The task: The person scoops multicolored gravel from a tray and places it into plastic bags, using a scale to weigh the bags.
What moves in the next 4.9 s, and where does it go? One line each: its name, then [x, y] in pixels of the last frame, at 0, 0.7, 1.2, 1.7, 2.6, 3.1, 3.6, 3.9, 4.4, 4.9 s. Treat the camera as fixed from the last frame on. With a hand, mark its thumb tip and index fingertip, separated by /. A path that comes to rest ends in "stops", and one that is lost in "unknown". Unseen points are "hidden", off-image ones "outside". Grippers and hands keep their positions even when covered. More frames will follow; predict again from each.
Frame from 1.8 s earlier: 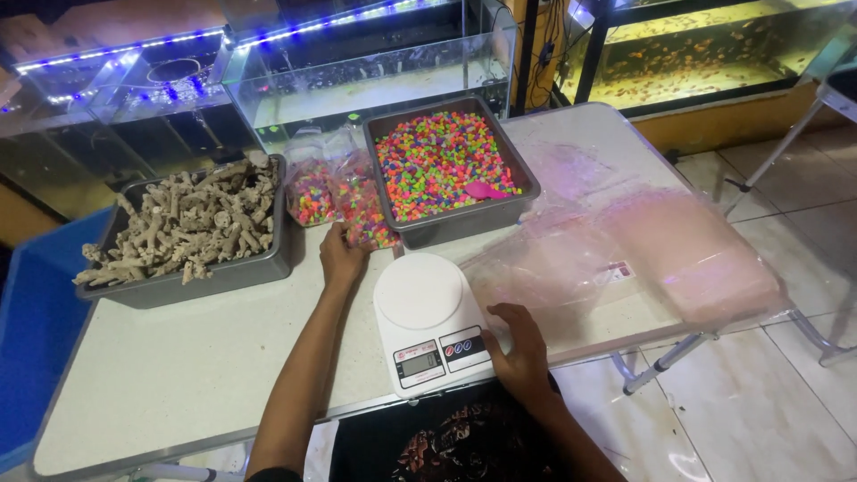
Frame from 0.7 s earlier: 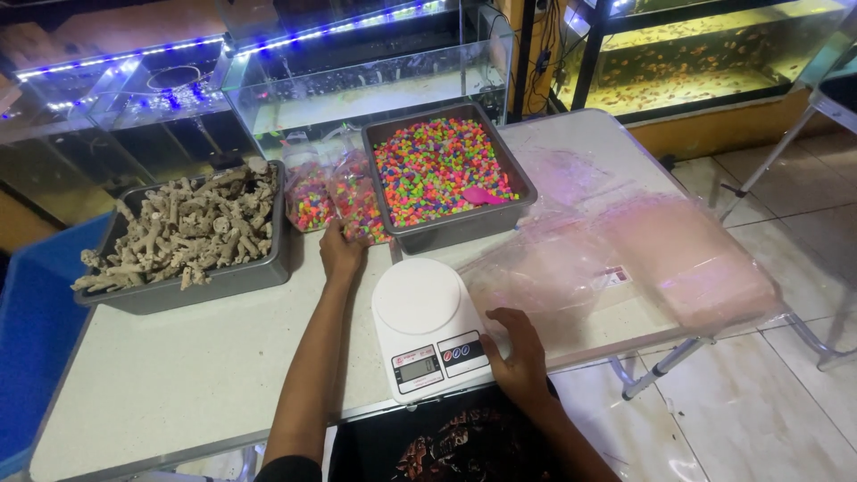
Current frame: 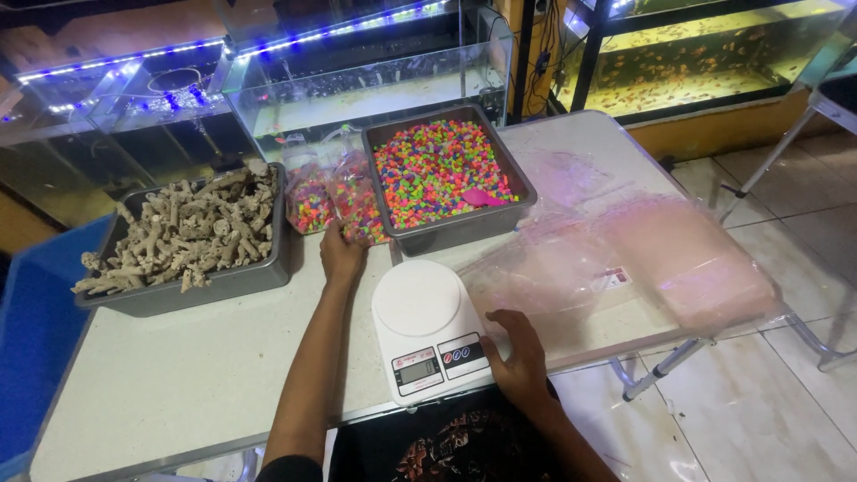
clear plastic bag: hidden hidden hidden hidden [555, 269] [559, 268] [557, 277] [444, 303] [452, 348] [459, 347]
left hand: [369, 236]/[349, 224] [329, 243]/[327, 236] [330, 243]/[328, 236] [342, 251]/[329, 237] [427, 341]/[398, 302] [426, 330]/[401, 292] [462, 355]/[434, 298] [446, 331]/[446, 297] [430, 343]/[444, 331] [437, 357]/[404, 319]
right hand: [483, 337]/[489, 318] [482, 336]/[490, 317] [484, 336]/[490, 318] [489, 338]/[494, 320] [560, 301]/[560, 298] [576, 296]/[574, 293] [563, 306]/[559, 305] [445, 395]/[437, 365] [472, 362]/[473, 333] [503, 336]/[504, 343]

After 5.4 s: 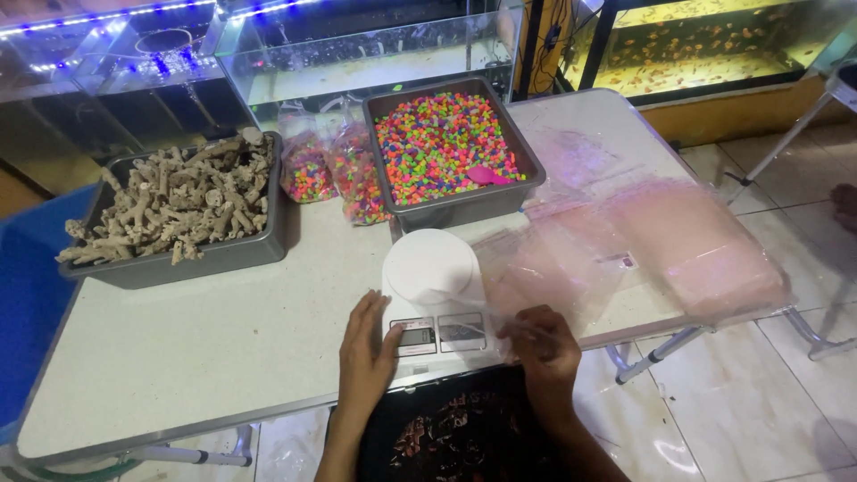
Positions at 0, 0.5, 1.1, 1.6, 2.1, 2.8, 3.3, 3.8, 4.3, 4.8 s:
clear plastic bag: [469, 323] [522, 322] [439, 320] [433, 347] [427, 341] [420, 342] [423, 336] [427, 348] [441, 340] [414, 311]
left hand: [399, 327]/[388, 297] [410, 355]/[398, 314] [480, 405]/[439, 307] [437, 397]/[420, 310] [410, 353]/[420, 308] [424, 351]/[406, 311] [399, 359]/[411, 327] [409, 354]/[426, 322] [415, 359]/[446, 319] [412, 321]/[399, 290]
right hand: [509, 329]/[520, 330] [540, 309]/[546, 309] [437, 374]/[434, 356] [442, 371]/[423, 361] [433, 342]/[434, 315] [443, 335]/[436, 345] [423, 369]/[412, 353] [440, 403]/[410, 357] [455, 426]/[419, 371] [428, 321]/[421, 290]

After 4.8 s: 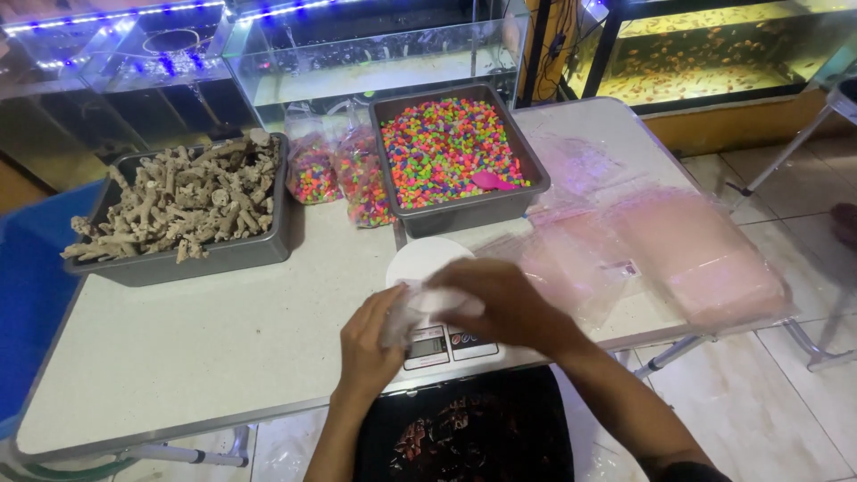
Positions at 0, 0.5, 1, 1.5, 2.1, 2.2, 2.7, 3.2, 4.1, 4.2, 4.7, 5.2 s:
clear plastic bag: [419, 309] [407, 311] [434, 306] [435, 304] [434, 301] [434, 301] [415, 310] [400, 274] [396, 273] [396, 270] [399, 246] [401, 247]
pink plastic scoop: [491, 181] [491, 181] [491, 181] [491, 181] [491, 181] [491, 181] [491, 181] [485, 190] [456, 194] [450, 197] [429, 195] [428, 178]
left hand: [416, 319]/[405, 287] [410, 320]/[390, 295] [430, 330]/[441, 308] [430, 329]/[440, 305] [423, 329]/[438, 302] [425, 329]/[438, 303] [414, 316]/[407, 295] [419, 290]/[387, 254] [419, 290]/[381, 256] [420, 287]/[384, 254] [424, 262]/[387, 217] [421, 264]/[385, 219]
right hand: [433, 319]/[427, 288] [454, 220]/[455, 199] [463, 212]/[455, 200] [462, 213]/[454, 200] [459, 218]/[452, 202] [458, 219]/[451, 204] [455, 224]/[452, 201] [487, 192]/[499, 182] [466, 190]/[475, 188] [456, 197]/[467, 193] [436, 197]/[438, 204] [440, 179]/[439, 187]

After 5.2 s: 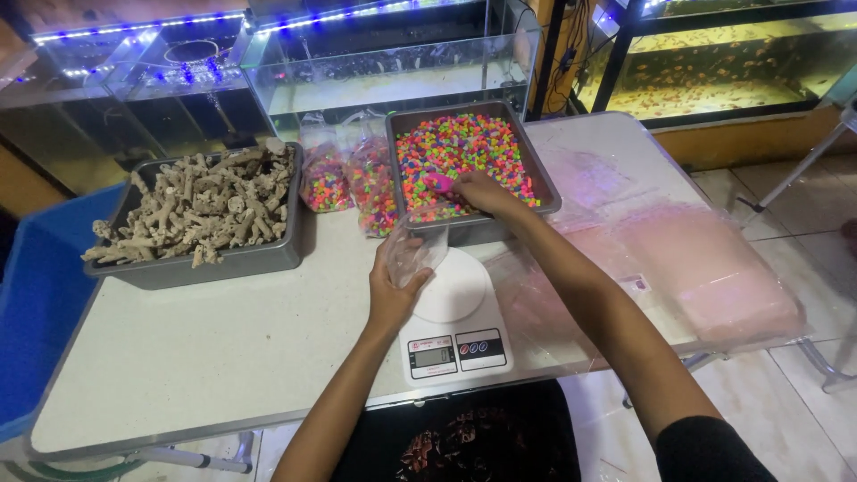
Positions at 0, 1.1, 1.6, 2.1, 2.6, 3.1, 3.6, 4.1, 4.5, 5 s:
clear plastic bag: [414, 253] [414, 255] [426, 252] [429, 252] [446, 263] [448, 273] [449, 267] [447, 267] stops
pink plastic scoop: [443, 185] [419, 233] [432, 241] [437, 175] [487, 149] [480, 173] [477, 181] [475, 192] [471, 197] [469, 181]
left hand: [433, 270]/[399, 225] [432, 272]/[400, 235] [452, 265]/[431, 232] [448, 280]/[415, 232] [438, 286]/[429, 255] [446, 291]/[419, 240] [426, 273]/[432, 253] [422, 269]/[430, 247] [425, 244]/[426, 245] [421, 248]/[420, 248]
right hand: [453, 187]/[451, 195] [430, 234]/[440, 236] [447, 242]/[453, 234] [457, 179]/[448, 166] [490, 154]/[485, 140] [488, 188]/[489, 177] [482, 189]/[476, 180] [475, 192]/[478, 195] [473, 198]/[479, 208] [474, 173]/[476, 187]

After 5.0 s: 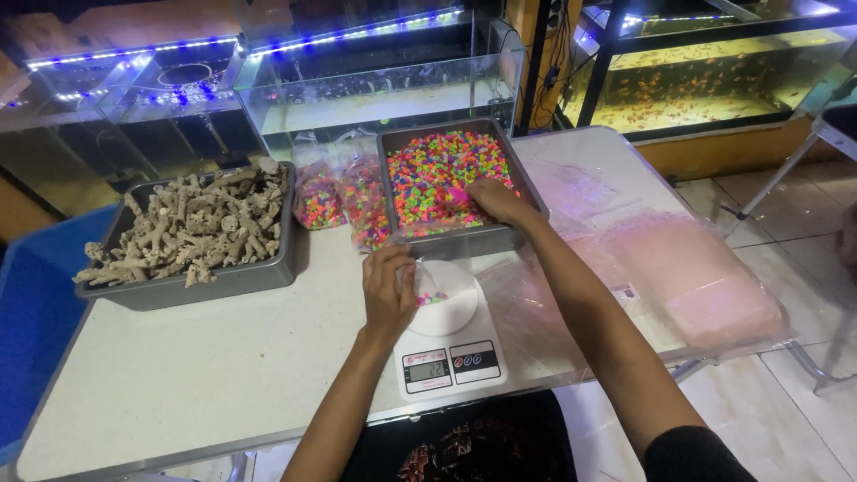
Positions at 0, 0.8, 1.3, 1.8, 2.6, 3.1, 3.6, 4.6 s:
pink plastic scoop: [459, 197] [462, 183] [445, 195] [438, 237] [437, 244] [457, 183] [458, 171] [447, 197]
left hand: [412, 264]/[412, 264] [409, 263]/[412, 264] [409, 261]/[413, 263] [409, 264]/[414, 267] [413, 265]/[416, 262] [427, 274]/[380, 232] [445, 311]/[419, 241] [452, 316]/[424, 243]
right hand: [464, 190]/[466, 203] [454, 195]/[465, 197] [445, 213]/[447, 201] [450, 250]/[454, 233] [460, 240]/[452, 229] [462, 200]/[467, 194] [466, 182]/[462, 186] [457, 202]/[450, 196]

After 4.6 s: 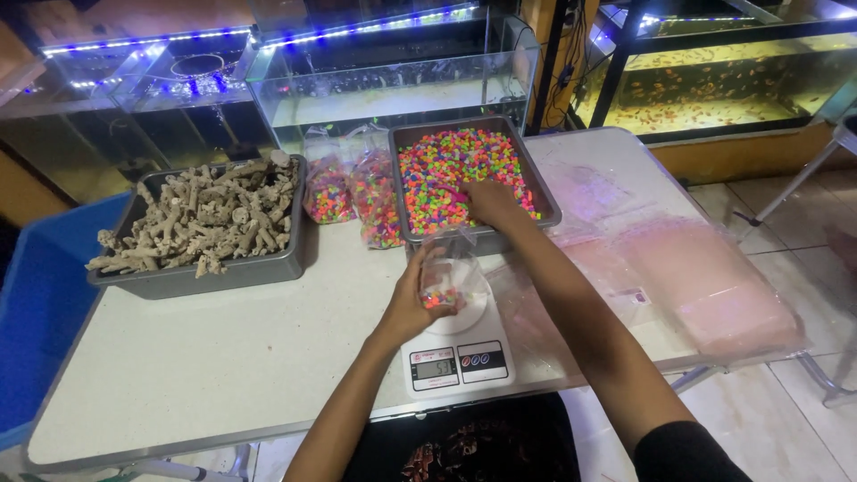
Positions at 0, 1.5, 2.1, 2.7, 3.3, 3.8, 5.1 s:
pink plastic scoop: [457, 195] [467, 199] [467, 202] [452, 203] [452, 184] [466, 238] [523, 194]
right hand: [466, 201]/[459, 195] [466, 206]/[469, 205] [467, 209]/[468, 206] [466, 203]/[463, 204] [470, 192]/[461, 185] [485, 247]/[480, 232] [527, 195]/[531, 190]

